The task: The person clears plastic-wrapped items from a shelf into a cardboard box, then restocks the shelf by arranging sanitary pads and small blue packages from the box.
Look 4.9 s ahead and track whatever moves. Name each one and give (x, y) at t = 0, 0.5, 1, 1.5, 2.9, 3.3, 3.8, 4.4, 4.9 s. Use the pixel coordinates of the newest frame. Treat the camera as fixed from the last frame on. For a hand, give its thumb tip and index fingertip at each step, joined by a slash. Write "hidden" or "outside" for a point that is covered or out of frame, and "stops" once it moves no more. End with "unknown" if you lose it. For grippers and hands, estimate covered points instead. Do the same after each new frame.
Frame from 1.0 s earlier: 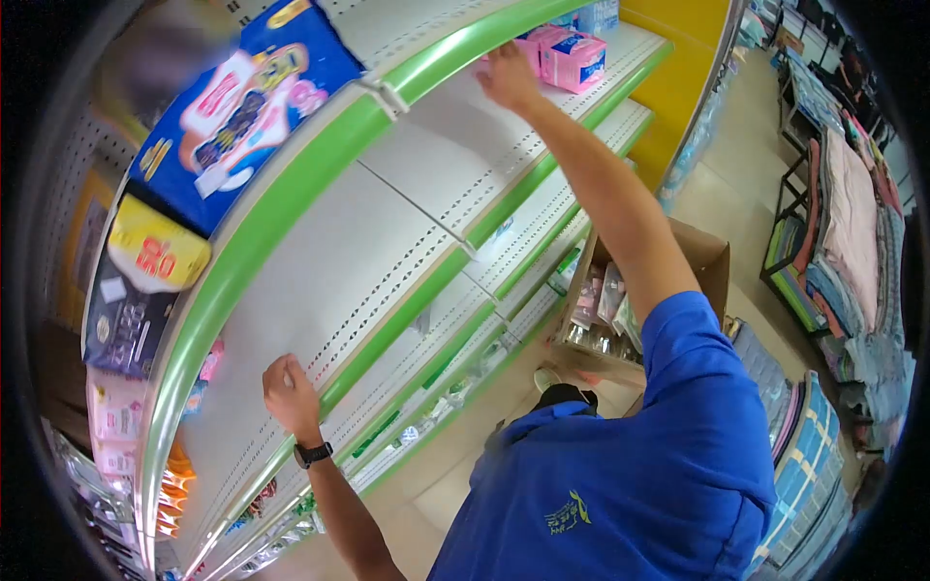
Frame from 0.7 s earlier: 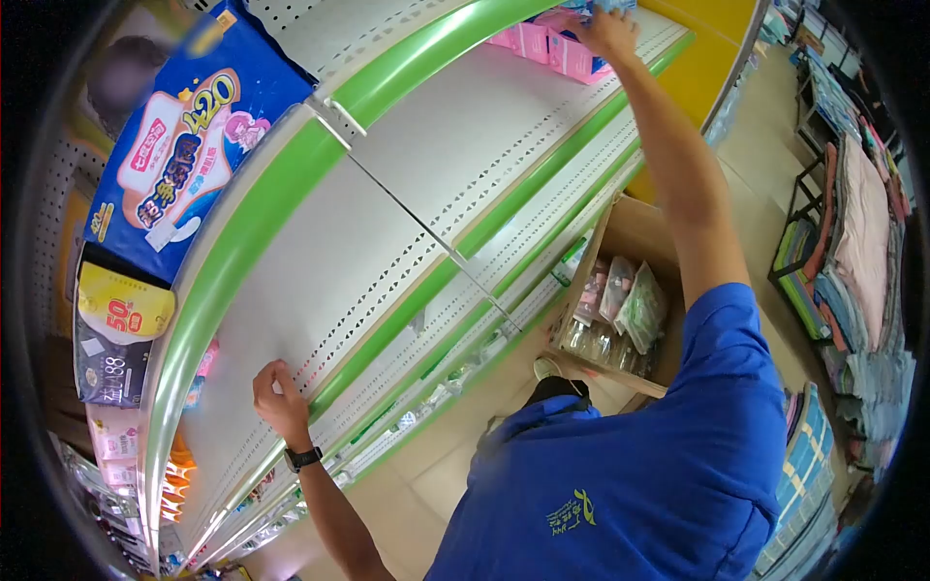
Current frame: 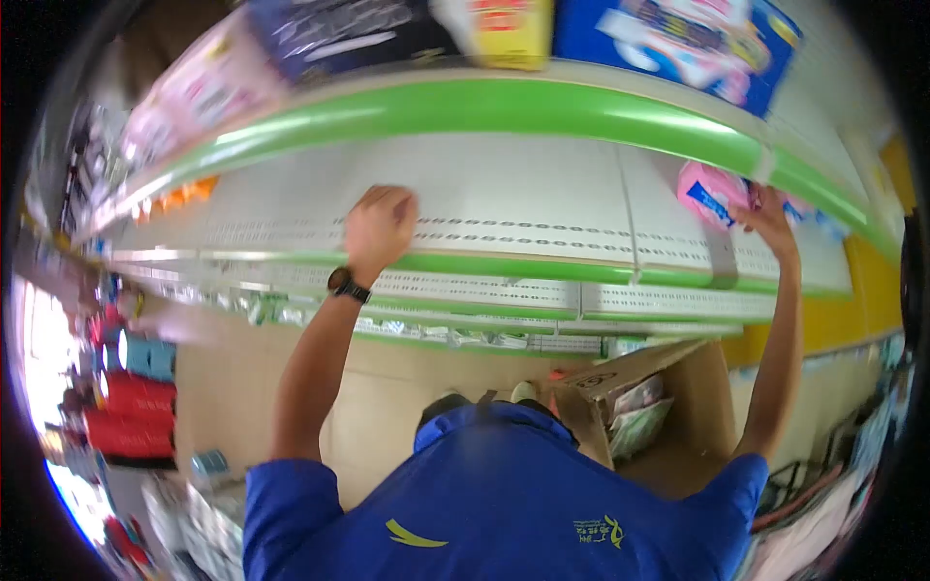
pink sanitary pad pack with blue label: (712, 195) (512, 134) (353, 126) (361, 116) hidden hidden (362, 115) stops
pink sanitary pad pack with blue label: (785, 198) (785, 198) (785, 198) (785, 198) (771, 213) (778, 217) (785, 211) (769, 209) (423, 145)
right hand: (734, 209)/(740, 175) (542, 150)/(552, 111) (383, 128)/(387, 91) (389, 104)/(393, 94) (785, 197)/(791, 178) (784, 212)/(787, 189) (788, 214)/(795, 173) (770, 204)/(780, 166) (450, 163)/(427, 93)

